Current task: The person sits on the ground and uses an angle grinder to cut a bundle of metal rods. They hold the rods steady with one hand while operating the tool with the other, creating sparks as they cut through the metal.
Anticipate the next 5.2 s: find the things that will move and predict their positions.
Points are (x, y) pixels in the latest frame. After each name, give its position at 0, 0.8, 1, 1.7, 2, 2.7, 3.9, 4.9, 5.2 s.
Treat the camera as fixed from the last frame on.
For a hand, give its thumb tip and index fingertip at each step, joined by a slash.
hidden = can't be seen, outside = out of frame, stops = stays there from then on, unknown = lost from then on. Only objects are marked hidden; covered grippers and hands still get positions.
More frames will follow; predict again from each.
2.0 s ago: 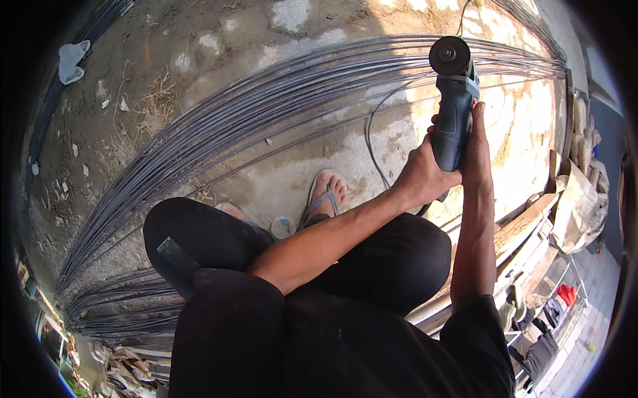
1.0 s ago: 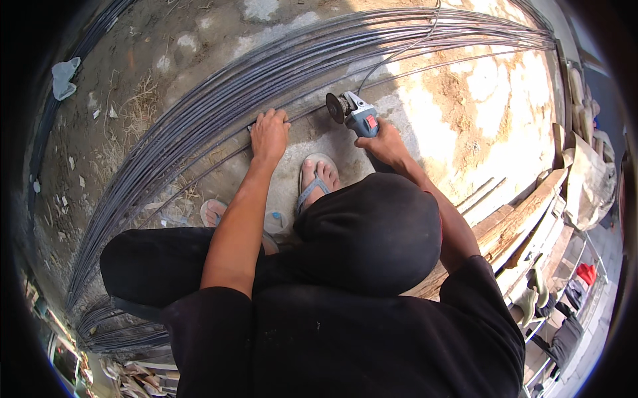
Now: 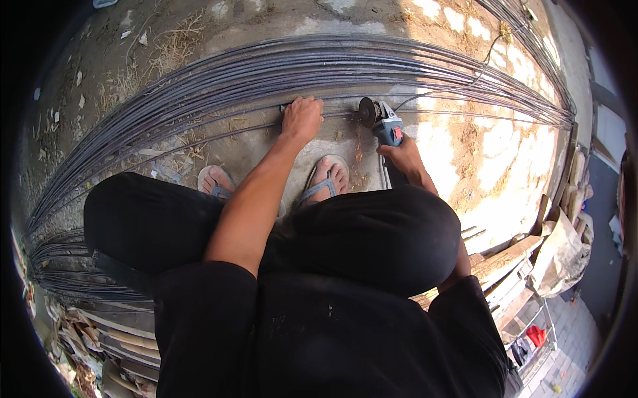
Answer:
blue angle grinder: (388, 130) (391, 126) (390, 126) (391, 125) (390, 141) (408, 171) (415, 155) (389, 129) (390, 130)
left hand: (320, 118)/(317, 112) (316, 112)/(320, 111) (321, 114)/(320, 110) (318, 109)/(319, 106) (321, 117)/(318, 112) (315, 118)/(312, 112) (335, 122)/(323, 112) (332, 114)/(318, 114) (334, 115)/(319, 113)
right hand: (380, 150)/(390, 142) (385, 147)/(391, 142) (385, 146)/(392, 143) (385, 144)/(391, 141) (383, 159)/(387, 161) (393, 183)/(393, 176) (395, 180)/(392, 178) (381, 146)/(387, 143) (383, 146)/(388, 141)

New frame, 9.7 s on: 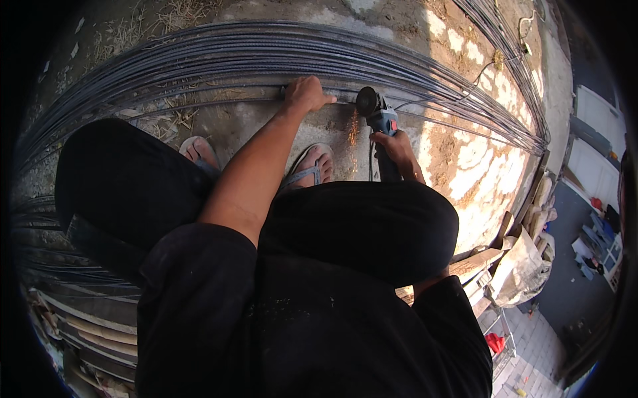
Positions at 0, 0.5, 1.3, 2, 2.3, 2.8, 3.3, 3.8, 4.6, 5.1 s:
blue angle grinder: (382, 120) (381, 121) (382, 122) (382, 122) (382, 122) (382, 123) (384, 122) (382, 125) (409, 135) (390, 125)
long thin steel rebar: (302, 99) (301, 99) (303, 100) (303, 99) (302, 99) (301, 99) (301, 99) (300, 99) (307, 91) (291, 91)
right hand: (374, 135)/(379, 141) (372, 137)/(378, 143) (373, 137)/(379, 144) (373, 137)/(379, 144) (373, 137)/(380, 143) (374, 139)/(381, 144) (376, 137)/(383, 141) (374, 141)/(381, 145) (398, 147)/(399, 153) (380, 139)/(382, 143)

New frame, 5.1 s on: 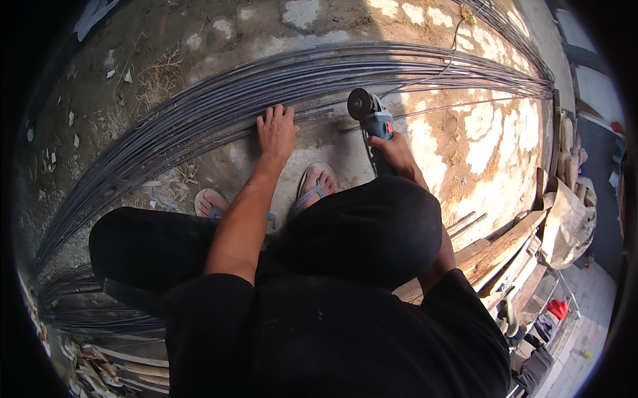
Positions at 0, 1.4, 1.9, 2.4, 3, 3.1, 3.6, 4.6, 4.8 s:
blue angle grinder: (376, 123) (380, 125) (370, 120) (366, 123) (366, 120) (366, 119) (368, 112) stops
left hand: (295, 122)/(290, 111) (296, 120)/(292, 115) (284, 114)/(283, 109) (293, 117)/(288, 115) (294, 119)/(290, 117) (295, 118)/(291, 117) (304, 113)/(299, 114) (308, 113)/(298, 110) (297, 114)/(294, 115)
right hand: (370, 140)/(375, 143) (374, 140)/(379, 143) (365, 137)/(371, 138) (361, 140)/(368, 139) (360, 138)/(368, 137) (361, 137)/(369, 137) (367, 127)/(374, 131) (366, 128)/(373, 131) (361, 128)/(370, 131)

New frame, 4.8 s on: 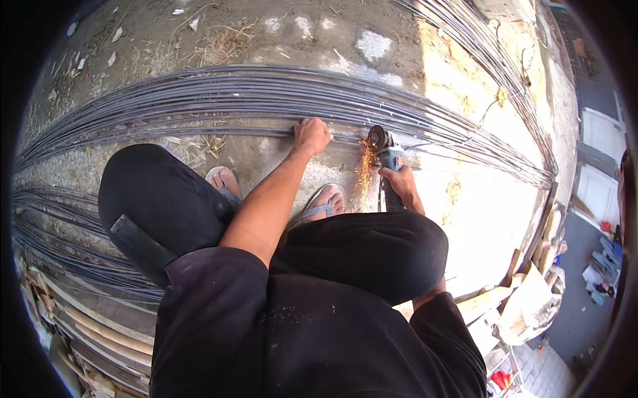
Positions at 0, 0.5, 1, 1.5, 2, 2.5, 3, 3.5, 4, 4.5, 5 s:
left hand: (331, 136)/(328, 135) (331, 137)/(328, 137) (332, 138)/(328, 137) (331, 137)/(328, 136) (341, 143)/(325, 135) (343, 147)/(324, 140) stops

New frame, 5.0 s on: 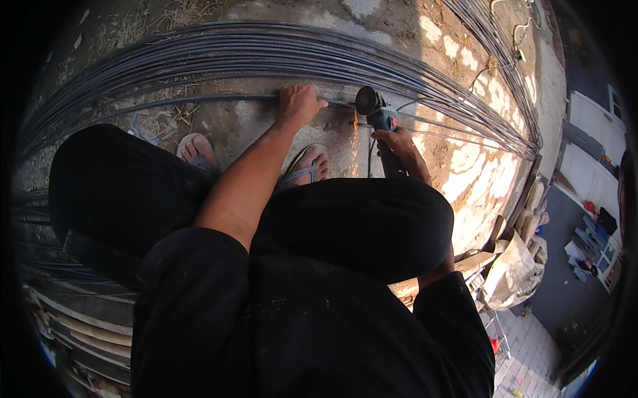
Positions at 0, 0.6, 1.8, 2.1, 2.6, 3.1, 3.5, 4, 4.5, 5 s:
blue angle grinder: (383, 119) (382, 122) (382, 119) (380, 118) (381, 123) (379, 128) (379, 121) (379, 122) (393, 134) (395, 133)
long thin steel rebar: (296, 99) (296, 99) (295, 99) (293, 99) (294, 99) (293, 100) (292, 99) (293, 99) (291, 99) (274, 85)
left hand: (324, 105)/(309, 99) (324, 105)/(308, 99) (325, 103)/(307, 99) (323, 105)/(306, 99) (324, 104)/(307, 99) (323, 105)/(307, 99) (323, 104)/(307, 99) (323, 103)/(306, 97) (325, 102)/(306, 102) (296, 79)/(295, 71)
right hand: (373, 134)/(379, 140) (373, 138)/(379, 141) (372, 134)/(379, 136) (370, 134)/(379, 136) (372, 138)/(377, 139) (372, 141)/(378, 142) (371, 136)/(378, 138) (370, 139)/(377, 139) (383, 147)/(384, 152) (385, 145)/(383, 150)

